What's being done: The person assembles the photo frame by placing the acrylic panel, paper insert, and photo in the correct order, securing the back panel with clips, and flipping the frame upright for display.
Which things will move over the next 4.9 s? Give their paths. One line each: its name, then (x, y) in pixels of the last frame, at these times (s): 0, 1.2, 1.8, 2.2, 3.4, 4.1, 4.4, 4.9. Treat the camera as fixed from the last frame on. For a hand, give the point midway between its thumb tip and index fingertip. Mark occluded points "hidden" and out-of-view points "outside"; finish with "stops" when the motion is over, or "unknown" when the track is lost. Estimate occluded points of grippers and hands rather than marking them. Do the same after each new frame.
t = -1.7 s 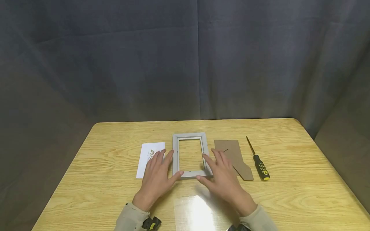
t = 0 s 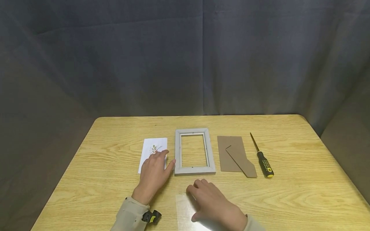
clear acrylic panel: (195, 216) (197, 216) (198, 215) (198, 211) (202, 170) (209, 158) (210, 152) (208, 146)
left hand: (173, 154) (175, 154) (175, 154) (175, 154) (181, 157) stops
right hand: (191, 201) (191, 201) (193, 202) (191, 198) (208, 156) (219, 146) (222, 139) (218, 130)

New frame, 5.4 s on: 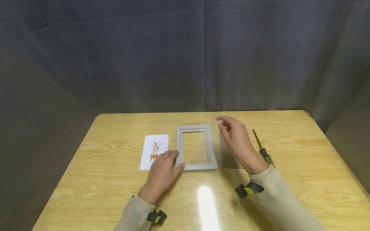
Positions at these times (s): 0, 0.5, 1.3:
clear acrylic panel: (206, 141) (201, 140) (196, 142)
right hand: (216, 121) (211, 119) (201, 120)

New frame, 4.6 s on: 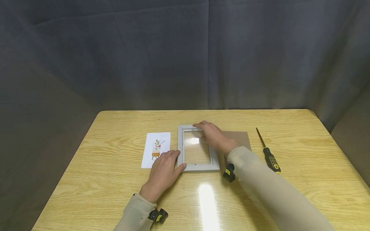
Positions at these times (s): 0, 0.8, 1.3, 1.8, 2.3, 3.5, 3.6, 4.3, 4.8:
right hand: (198, 130) (197, 134) (197, 141) (197, 141) (197, 141) (197, 136) (197, 137) (203, 145) (205, 149)

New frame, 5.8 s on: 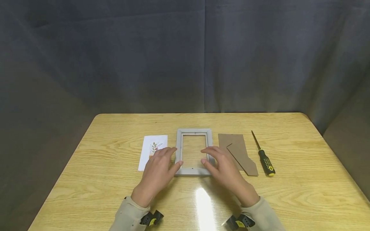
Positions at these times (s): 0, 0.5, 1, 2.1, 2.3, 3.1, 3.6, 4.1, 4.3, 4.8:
white photo with flower print: (153, 153) (153, 153) (153, 153) (156, 153) (157, 154) (161, 152) (161, 151) (158, 146) (159, 146) (161, 144)
left hand: (181, 153) (171, 149) (159, 148) (151, 159) (151, 159) (153, 156) (152, 154) (150, 150) (152, 149) (155, 145)

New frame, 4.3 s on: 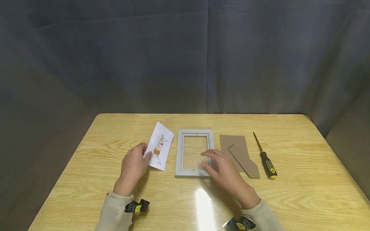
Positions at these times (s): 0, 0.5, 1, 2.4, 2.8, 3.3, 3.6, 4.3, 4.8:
white photo with flower print: (160, 146) (162, 144) (172, 141) (198, 144) (201, 146) (200, 149) (197, 150) stops
left hand: (153, 149) (157, 146) (166, 142) (196, 150) (201, 152) (208, 154) stops

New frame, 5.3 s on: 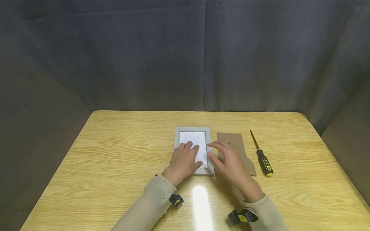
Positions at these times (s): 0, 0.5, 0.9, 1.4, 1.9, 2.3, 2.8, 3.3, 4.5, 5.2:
left hand: (200, 152) (201, 152) (201, 152) (200, 151) (201, 149) (200, 144) (199, 142) (196, 144) (202, 149) (210, 157)

